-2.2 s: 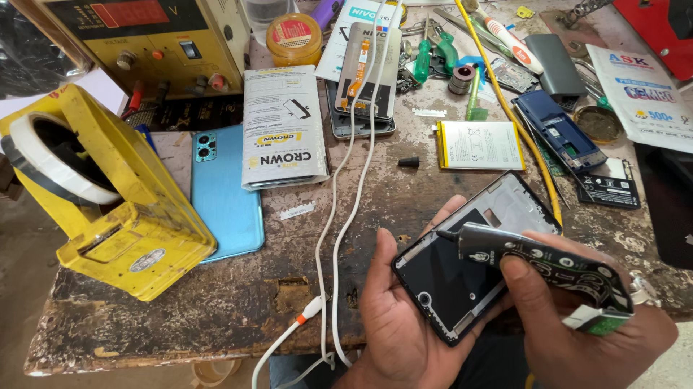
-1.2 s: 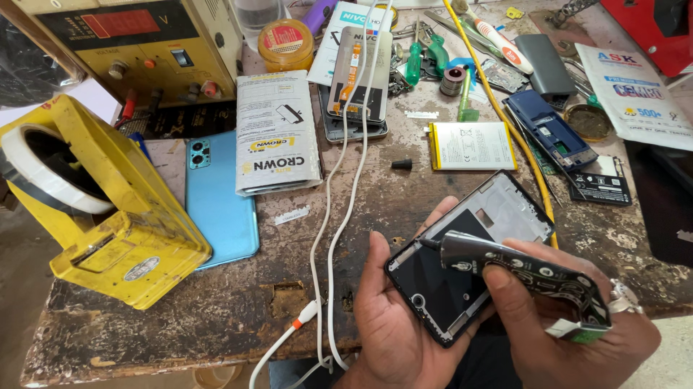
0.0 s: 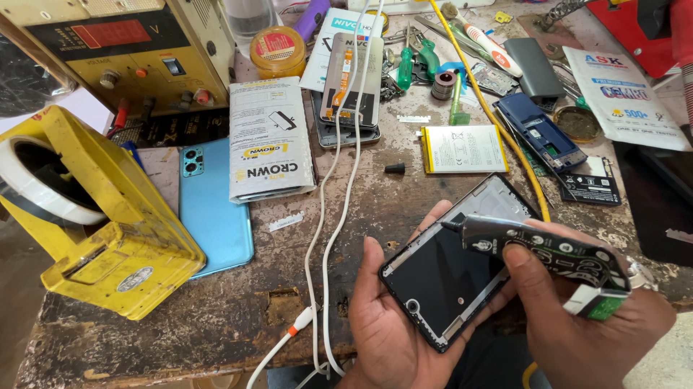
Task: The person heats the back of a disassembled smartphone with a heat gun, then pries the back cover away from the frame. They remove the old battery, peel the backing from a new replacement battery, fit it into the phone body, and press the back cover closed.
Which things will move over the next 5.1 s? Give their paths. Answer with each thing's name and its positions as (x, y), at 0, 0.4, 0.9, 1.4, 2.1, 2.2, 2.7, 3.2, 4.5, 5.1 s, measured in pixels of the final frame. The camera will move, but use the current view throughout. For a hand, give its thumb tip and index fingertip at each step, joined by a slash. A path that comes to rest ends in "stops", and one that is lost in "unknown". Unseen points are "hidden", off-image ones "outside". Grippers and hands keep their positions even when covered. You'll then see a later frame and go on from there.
black and green glue tube: (547, 249) (547, 248) (552, 247) (553, 247) (567, 239) (568, 239) (574, 239) (581, 237) (583, 240) (573, 245)
right hand: (516, 249)/(537, 228) (518, 246)/(538, 226) (523, 241)/(543, 222) (523, 247)/(542, 227) (538, 239)/(558, 220) (541, 238)/(560, 218) (547, 237)/(568, 216) (551, 235)/(573, 216) (554, 235)/(576, 215) (545, 246)/(572, 226)

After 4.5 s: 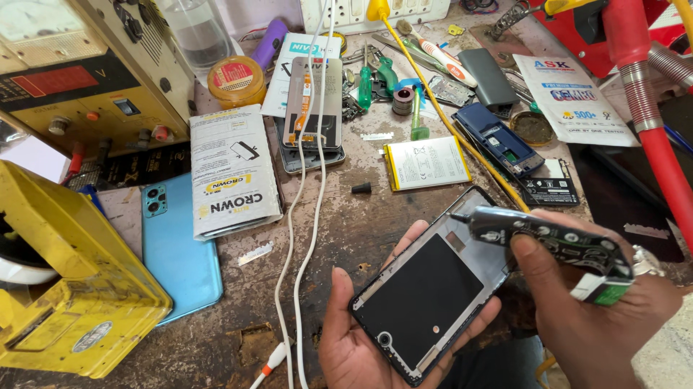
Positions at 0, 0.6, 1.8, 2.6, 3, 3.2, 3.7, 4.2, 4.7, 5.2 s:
black and silver smartphone frame: (436, 282) (435, 283) (435, 287) (434, 287) (434, 288) (434, 289) (434, 289) (433, 290) (435, 290) (364, 293)
black and green glue tube: (552, 240) (544, 245) (560, 236) (565, 231) (565, 230) (563, 228) (567, 227) (570, 223) (571, 222) (585, 222)
right hand: (525, 237)/(543, 216) (518, 248)/(541, 226) (534, 238)/(551, 216) (538, 229)/(559, 206) (539, 234)/(559, 213) (537, 227)/(557, 206) (540, 225)/(562, 205) (546, 231)/(564, 211) (547, 226)/(566, 207) (554, 217)/(569, 197)

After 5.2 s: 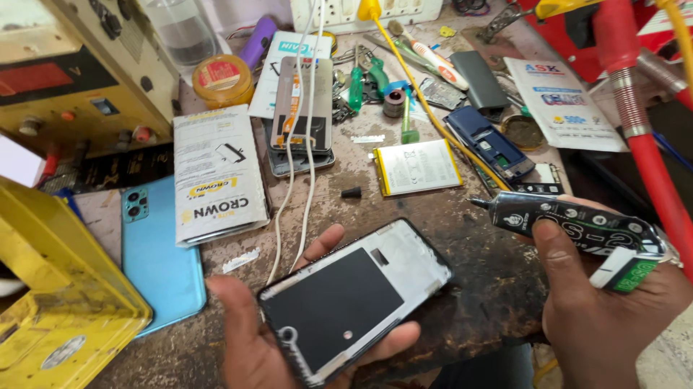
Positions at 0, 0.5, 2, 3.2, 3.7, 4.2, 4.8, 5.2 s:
black and silver smartphone frame: (353, 299) (335, 298) (333, 267) (338, 272) (342, 278) (344, 284) (356, 302) (358, 304)
black and green glue tube: (574, 227) (491, 218) (470, 212) (467, 216) (471, 221) (478, 233) (485, 239) (486, 240)
left hand: (212, 282)/(341, 239) (162, 262)/(302, 248) (344, 321)/(285, 206) (355, 327)/(289, 206) (369, 336)/(298, 206) (375, 339)/(300, 205) (391, 355)/(318, 220) (395, 356)/(320, 222)
right hand: (543, 222)/(558, 201) (476, 232)/(479, 225) (457, 223)/(462, 216) (455, 228)/(462, 219) (461, 233)/(470, 219) (467, 243)/(477, 231) (473, 249)/(483, 233) (473, 248)/(484, 229)

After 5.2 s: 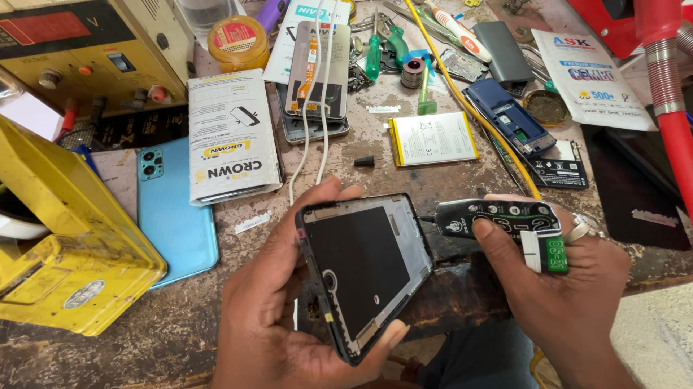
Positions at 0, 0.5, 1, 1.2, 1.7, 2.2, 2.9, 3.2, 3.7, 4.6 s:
black and silver smartphone frame: (367, 269) (373, 276) (379, 281) (377, 283) (380, 286) (380, 288) (377, 286) (376, 288) (374, 297) (358, 266)
black and green glue tube: (498, 218) (506, 229) (510, 239) (516, 240) (514, 248) (513, 246) (515, 253) (518, 259) (523, 271) (492, 219)
left hand: (402, 319)/(332, 188) (410, 323)/(339, 190) (423, 332)/(347, 199) (421, 330)/(344, 201) (421, 337)/(349, 201) (420, 339)/(349, 202) (420, 337)/(347, 202) (420, 341)/(346, 203) (418, 354)/(348, 215) (389, 326)/(324, 217)
right hand: (484, 226)/(497, 208) (491, 234)/(502, 218) (497, 246)/(510, 228) (501, 246)/(515, 229) (499, 253)/(513, 230) (498, 252)/(512, 231) (499, 258)/(513, 234) (502, 266)/(516, 242) (506, 276)/(521, 249) (481, 226)/(491, 207)

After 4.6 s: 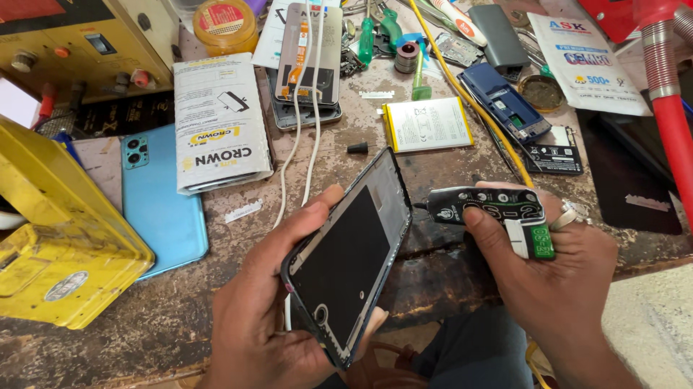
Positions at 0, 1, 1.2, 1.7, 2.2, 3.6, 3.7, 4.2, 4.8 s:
black and silver smartphone frame: (352, 255) (355, 260) (357, 262) (366, 266) (373, 269) (375, 257) stops
black and green glue tube: (486, 206) (488, 213) (490, 211) (495, 217) (497, 216) (549, 320) (546, 324) (530, 349) (528, 330)
left hand: (384, 315)/(316, 205) (384, 321)/(321, 212) (387, 317)/(325, 219) (384, 326)/(343, 246) (363, 340)/(353, 274) (394, 325)/(347, 241) (392, 324)/(346, 242) (389, 320)/(343, 245) (384, 322)/(341, 246)
right hand: (475, 214)/(486, 195) (478, 221)/(489, 202) (479, 219)/(490, 202) (482, 226)/(493, 206) (485, 223)/(497, 205) (514, 311)/(525, 285) (511, 318)/(523, 298) (493, 351)/(497, 319) (493, 319)/(500, 299)

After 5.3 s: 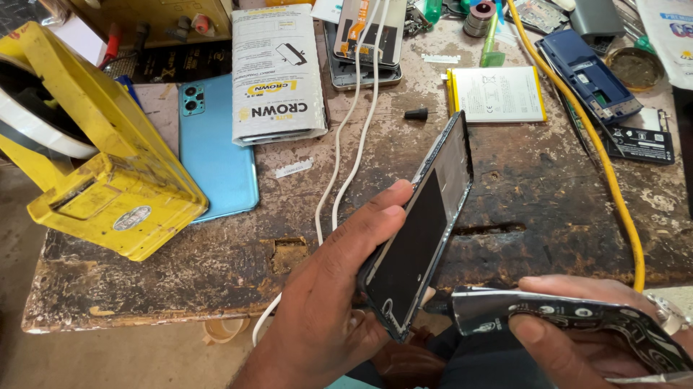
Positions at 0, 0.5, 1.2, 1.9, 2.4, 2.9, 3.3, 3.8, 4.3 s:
black and green glue tube: (564, 318) (565, 311) (566, 301) (570, 292) (569, 281) (567, 279) (563, 276) (559, 276) (565, 264)
left hand: (425, 297)/(393, 211) (421, 298)/(393, 211) (420, 299)/(390, 213) (416, 296)/(388, 213) (423, 296)/(389, 212) (423, 296)/(388, 214) (419, 298)/(378, 214) stops
right hand: (533, 307)/(544, 284) (534, 302)/(546, 280) (540, 299)/(551, 277) (537, 287)/(551, 261) (538, 279)/(553, 253) (534, 277)/(552, 249) (532, 283)/(544, 248) (528, 280)/(543, 249) (530, 269)/(545, 240)

